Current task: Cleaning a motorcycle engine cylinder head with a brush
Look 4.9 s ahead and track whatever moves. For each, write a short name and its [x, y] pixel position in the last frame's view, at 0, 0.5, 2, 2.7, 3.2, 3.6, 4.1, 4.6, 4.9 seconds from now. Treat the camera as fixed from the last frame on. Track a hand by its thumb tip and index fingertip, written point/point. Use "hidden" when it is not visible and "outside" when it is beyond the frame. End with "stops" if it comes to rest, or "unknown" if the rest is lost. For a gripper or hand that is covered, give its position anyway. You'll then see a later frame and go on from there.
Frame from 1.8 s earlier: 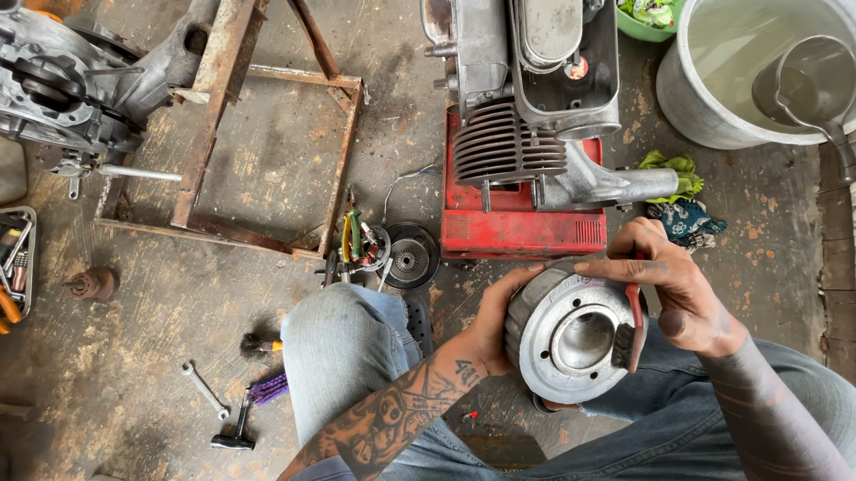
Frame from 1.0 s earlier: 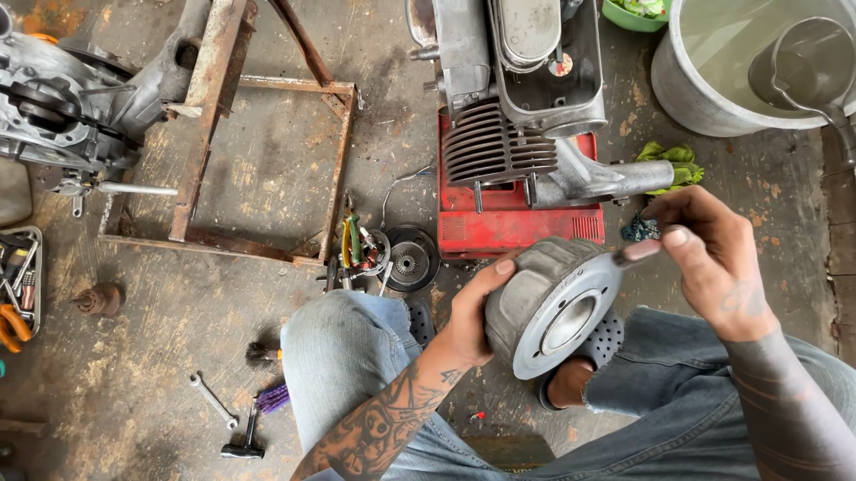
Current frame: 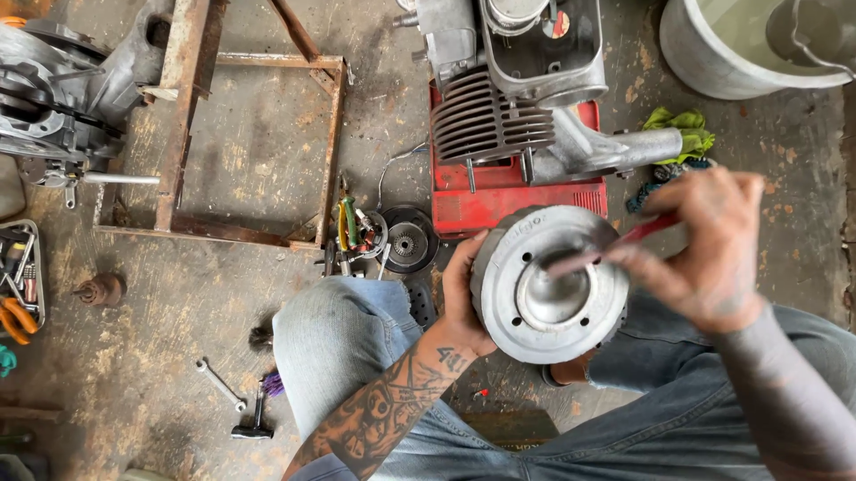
round silver cylinder head: [550, 285] [533, 264] [513, 245] [514, 243] [516, 245] stops
red-handled wire brush: [635, 237] [623, 247] [625, 251] [617, 265] [621, 257] [638, 242] [610, 269] [615, 262] [615, 263]
left hand: [481, 239]/[531, 235] [460, 228]/[506, 219] [439, 220]/[481, 203] [443, 217]/[485, 201] [444, 219]/[483, 205] stops
right hand: [603, 257]/[645, 214] [581, 257]/[630, 232] [591, 265]/[632, 235] [584, 289]/[618, 252] [583, 278]/[621, 246] [599, 257]/[640, 228] [576, 287]/[612, 253] [582, 281]/[621, 255] [580, 282]/[622, 256]

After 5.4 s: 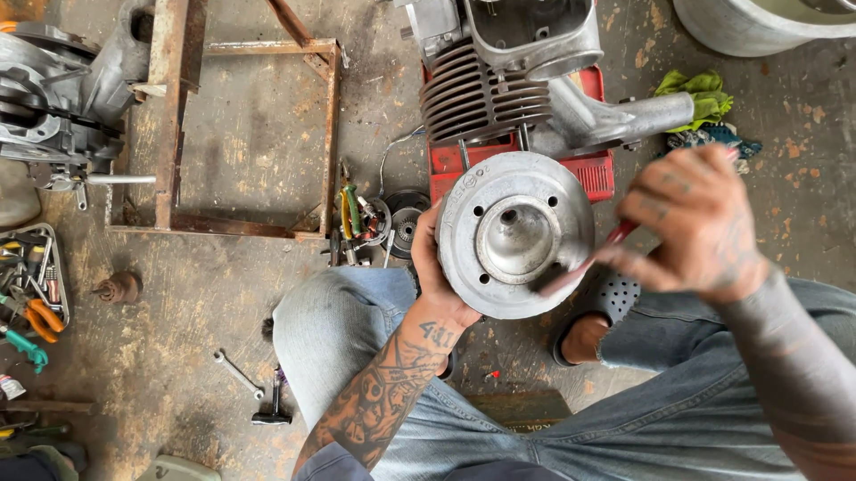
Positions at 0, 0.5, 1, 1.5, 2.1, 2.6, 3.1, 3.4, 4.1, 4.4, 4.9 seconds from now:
round silver cylinder head: [515, 235] [516, 245] [520, 248] [523, 251] [531, 257] [533, 255] [512, 245] [513, 249] [517, 249] [513, 245] [494, 230]
red-handled wire brush: [626, 230] [639, 224] [619, 248] [682, 193] [645, 218] [622, 234] [633, 223] [641, 217] [657, 195] [664, 192] [618, 244]
left hand: [441, 209]/[477, 195] [442, 219]/[475, 204] [447, 213]/[489, 199] [448, 214]/[483, 209] [458, 211]/[519, 205] [453, 213]/[514, 195] [428, 220]/[485, 191] [427, 221]/[486, 198] [438, 216]/[488, 195] [432, 210]/[484, 193] [429, 242]/[418, 197]
right hand: [595, 250]/[627, 218] [611, 242]/[641, 216] [587, 271]/[621, 238] [658, 201]/[690, 181] [613, 226]/[656, 203] [591, 238]/[624, 227] [607, 227]/[643, 222] [607, 221]/[647, 217] [626, 208]/[661, 201] [629, 204]/[663, 175] [591, 259]/[619, 220]

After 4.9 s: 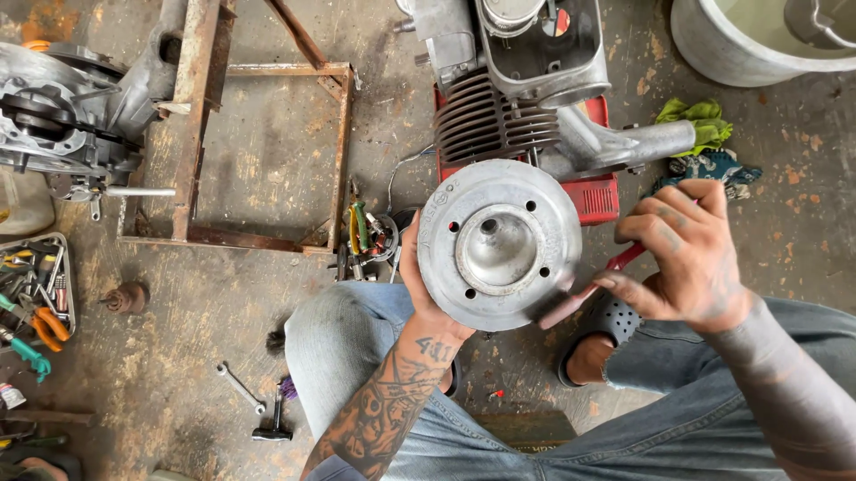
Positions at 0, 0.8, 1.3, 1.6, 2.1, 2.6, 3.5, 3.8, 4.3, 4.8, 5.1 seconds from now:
round silver cylinder head: [499, 246] [524, 273] [536, 282] [552, 292] [560, 295] [557, 294] [548, 288] [547, 287] [547, 289] [554, 292] [555, 293]
red-handled wire brush: [621, 261] [655, 239] [665, 224] [667, 223] [631, 251] [635, 233] [582, 289] [578, 289] [632, 224] [603, 266] [627, 240]
left hand: [435, 256]/[425, 212] [443, 234]/[499, 220] [458, 237]/[517, 228] [482, 244]/[533, 239] [500, 243]/[558, 245] [496, 242]/[552, 242] [505, 247]/[538, 235] [495, 231]/[534, 245] [497, 241]/[538, 242] [507, 244]/[555, 242] [505, 244]/[547, 246]
right hand: [595, 275]/[621, 237] [637, 252]/[660, 206] [646, 239]/[671, 199] [653, 232]/[675, 192] [607, 261]/[631, 220] [607, 238]/[637, 207] [558, 299]/[580, 260] [550, 306]/[576, 269] [603, 234]/[632, 215] [579, 279]/[605, 254] [607, 247]/[629, 230]

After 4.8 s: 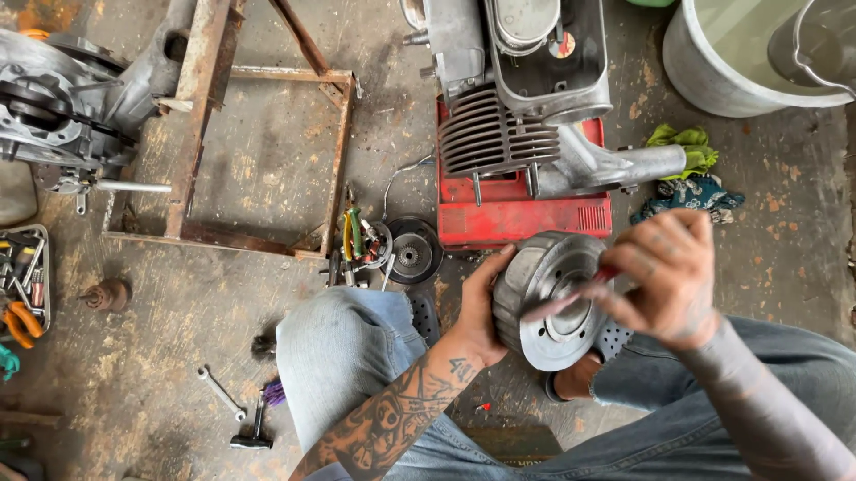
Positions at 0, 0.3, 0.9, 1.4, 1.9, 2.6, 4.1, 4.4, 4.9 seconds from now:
red-handled wire brush: [602, 277] [625, 252] [655, 229] [636, 239] [648, 236] [663, 219] [621, 252] [607, 261] [644, 227]
left hand: [509, 251]/[554, 252] [507, 251]/[547, 255] [507, 256]/[545, 260] [504, 253]/[544, 257] [502, 254]/[546, 257] [502, 250]/[546, 255] [505, 255]/[548, 257] [501, 254]/[547, 255] [490, 251]/[536, 254]
right hand: [578, 288]/[603, 265] [607, 258]/[626, 243] [635, 227]/[656, 218] [614, 249]/[633, 231] [621, 241]/[648, 227] [630, 221]/[663, 212] [596, 259]/[620, 239] [584, 271]/[606, 250] [613, 225]/[652, 224]

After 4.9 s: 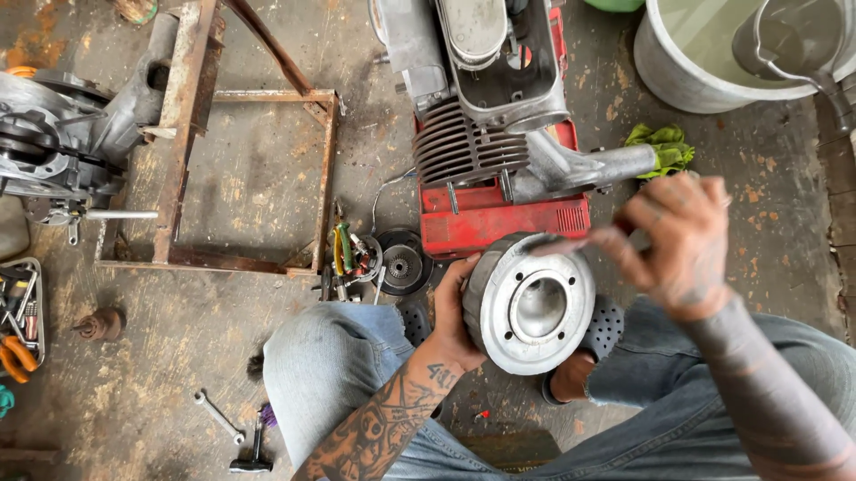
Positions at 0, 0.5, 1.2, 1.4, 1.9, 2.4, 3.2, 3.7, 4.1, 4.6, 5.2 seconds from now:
round silver cylinder head: [528, 303] [531, 302] [526, 299] [523, 297] [510, 285] [504, 284] [476, 264] [473, 262] [483, 275] [495, 286] [506, 291]
red-handled wire brush: [617, 230] [592, 250] [585, 251] [573, 273] [574, 267] [568, 278] [568, 286] [619, 235] [610, 259] [610, 261] [617, 253]
left hand: [473, 261]/[518, 261] [487, 247]/[514, 262] [476, 251]/[509, 258] [481, 246]/[513, 254] [461, 237]/[494, 246] [452, 235]/[484, 250] [402, 242]/[441, 223] [405, 259]/[417, 230] [422, 258]/[437, 236] [419, 246]/[467, 238] [431, 250]/[476, 249]
right hand: [587, 229]/[625, 226] [567, 249]/[596, 249] [561, 252]/[588, 256] [549, 274]/[574, 269] [550, 272]/[570, 256] [541, 295]/[566, 269] [547, 299]/[570, 275] [592, 241]/[619, 226] [583, 275]/[611, 249] [585, 276]/[615, 245] [594, 257]/[624, 236]

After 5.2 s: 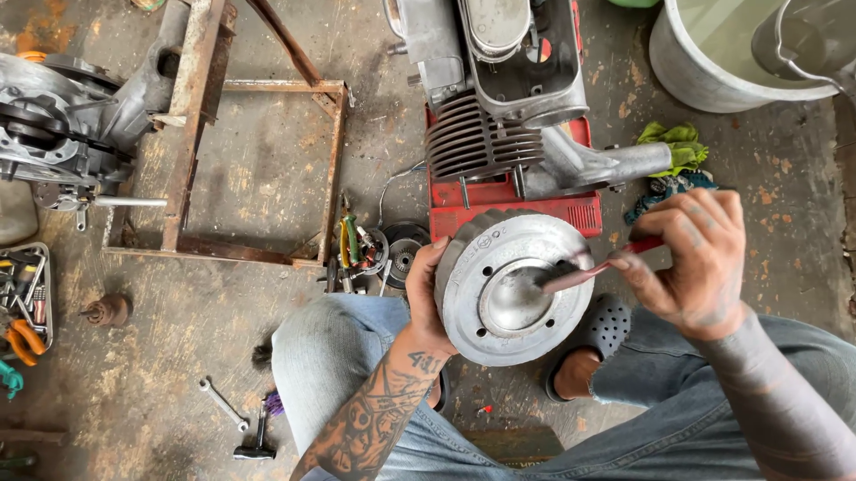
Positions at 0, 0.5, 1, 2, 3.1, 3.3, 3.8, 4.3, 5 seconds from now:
round silver cylinder head: [515, 287] [514, 293] [510, 263] [526, 279] [518, 272] stops
red-handled wire brush: [631, 251] [698, 236] [694, 245] [583, 307] [585, 298] [626, 285] [590, 298] [579, 313] [585, 315]
left hand: [440, 244]/[485, 244] [431, 252]/[460, 254] [443, 239]/[484, 225] [467, 247]/[510, 242] [469, 227]/[480, 258] [473, 237]/[488, 265] [475, 234]/[490, 261] [468, 231]/[487, 256] [467, 242]/[511, 239]
right hand: [608, 255]/[639, 233] [693, 234]/[671, 219] [710, 221]/[680, 239] [540, 286]/[536, 269] [541, 287]/[540, 274] [580, 284]/[573, 271] [537, 284]/[535, 273] [549, 304]/[545, 284] [557, 298]/[556, 285]

